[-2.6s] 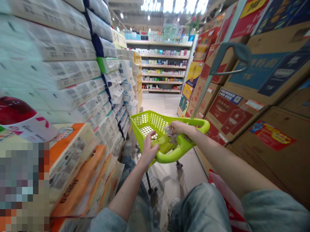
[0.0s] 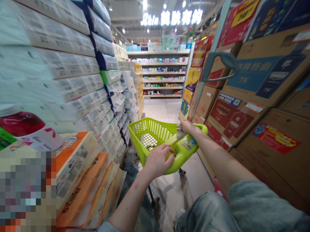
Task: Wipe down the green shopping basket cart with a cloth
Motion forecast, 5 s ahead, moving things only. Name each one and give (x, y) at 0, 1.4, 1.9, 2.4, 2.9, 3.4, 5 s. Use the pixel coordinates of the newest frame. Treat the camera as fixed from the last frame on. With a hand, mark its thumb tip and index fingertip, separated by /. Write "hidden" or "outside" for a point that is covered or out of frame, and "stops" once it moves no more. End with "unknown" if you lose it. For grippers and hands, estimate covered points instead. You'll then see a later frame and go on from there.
grey-white wiping cloth: hidden (172, 137) (182, 132) (194, 131) (184, 140) (188, 131) (194, 125)
left hand: (172, 154)/(174, 154) (170, 151)/(170, 159) (171, 149)/(171, 157) (172, 148)/(173, 154) (174, 144)/(174, 150) (174, 144)/(174, 149) (185, 146)/(181, 151)

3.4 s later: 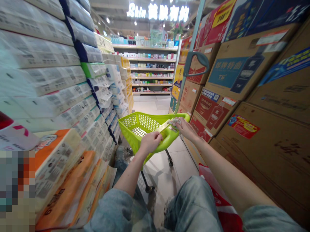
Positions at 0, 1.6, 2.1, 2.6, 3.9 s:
grey-white wiping cloth: (174, 124) (180, 119) (175, 121) (175, 123) (180, 119)
left hand: (160, 136)/(161, 141) (170, 137)/(168, 142) (171, 134)/(168, 139) (172, 135)/(170, 140) (178, 135)/(171, 137)
right hand: (176, 123)/(175, 121) (180, 117)/(179, 119) (174, 121)/(172, 120) (175, 121)/(173, 122) (181, 118)/(177, 117)

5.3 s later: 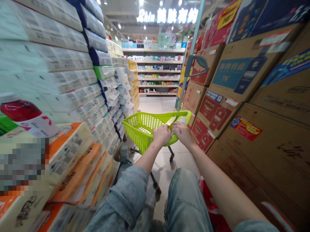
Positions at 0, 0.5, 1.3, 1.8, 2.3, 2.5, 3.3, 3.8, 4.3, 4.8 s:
grey-white wiping cloth: (173, 128) (173, 138) (172, 135) (169, 136) (174, 131) (177, 128) (184, 130) (179, 138) (174, 131) (164, 134)
left hand: (169, 129)/(170, 128) (165, 126)/(167, 124) (158, 131)/(159, 135) (160, 131)/(161, 134) (165, 131)/(164, 136) (168, 132)/(168, 135) (160, 134)/(159, 139) (164, 134)/(162, 138) (165, 135)/(163, 139) (163, 138)/(162, 137)
right hand: (176, 128)/(172, 130) (174, 138)/(170, 140) (173, 139)/(171, 133) (168, 133)/(171, 137) (169, 124)/(174, 132) (173, 121)/(178, 129) (187, 126)/(184, 128) (179, 142)/(178, 137) (172, 130)/(177, 131) (164, 133)/(167, 134)

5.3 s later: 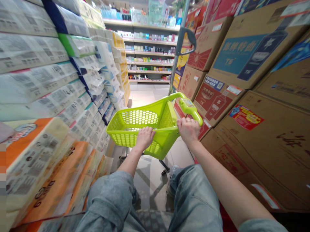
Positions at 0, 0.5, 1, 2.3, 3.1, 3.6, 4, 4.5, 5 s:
green shopping basket cart: (148, 126) (148, 125) (149, 125) (149, 124) (150, 122) (153, 124) (155, 128) stops
grey-white wiping cloth: (180, 122) (159, 125) (182, 122) (182, 121) (182, 114) (187, 114) (181, 124) (181, 129) (172, 134)
left hand: (155, 132)/(152, 133) (156, 130)/(153, 131) (158, 130)/(155, 131) (156, 132)/(155, 128) (149, 133)/(152, 124) (152, 136)/(155, 126) (161, 141)/(164, 131) (163, 137)/(161, 139) (162, 137)/(161, 139)
right hand: (179, 121)/(182, 123) (158, 124)/(161, 125) (182, 123)/(184, 120) (182, 124)/(183, 118) (183, 113)/(185, 113) (186, 113)/(188, 114) (180, 128)/(180, 121) (183, 134)/(181, 126) (173, 139)/(170, 134)

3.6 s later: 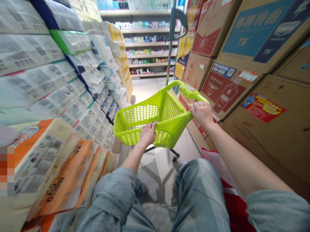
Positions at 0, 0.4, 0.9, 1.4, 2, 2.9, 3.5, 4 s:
green shopping basket cart: (155, 120) (157, 124) (159, 125) stops
grey-white wiping cloth: (191, 108) (184, 118) (185, 124) (175, 130) (188, 130) (185, 136) (188, 132) (188, 138)
left hand: (154, 133)/(157, 122) (164, 138)/(166, 127) (166, 134)/(164, 136) stops
right hand: (191, 106)/(192, 107) (184, 123)/(184, 116) (187, 130)/(185, 121) (176, 135)/(173, 130) (188, 133)/(186, 128) (185, 135)/(185, 132) (191, 132)/(191, 128) (191, 141)/(190, 136)

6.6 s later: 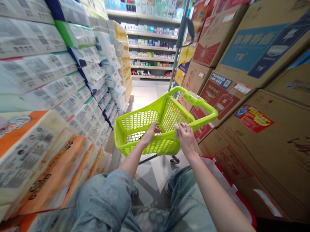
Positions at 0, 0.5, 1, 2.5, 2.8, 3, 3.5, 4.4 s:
grey-white wiping cloth: (178, 131) (174, 130) (153, 138) (171, 140) (157, 146) (158, 147) (167, 149) (162, 147)
left hand: (153, 123)/(160, 125) (143, 133)/(141, 138) unknown
right hand: (179, 129)/(178, 123) (173, 128)/(172, 124) (156, 139)/(153, 133) (174, 138)/(175, 135) (159, 144)/(159, 139) (159, 147)/(157, 142) (168, 145)/(168, 142) (164, 143)/(163, 140)

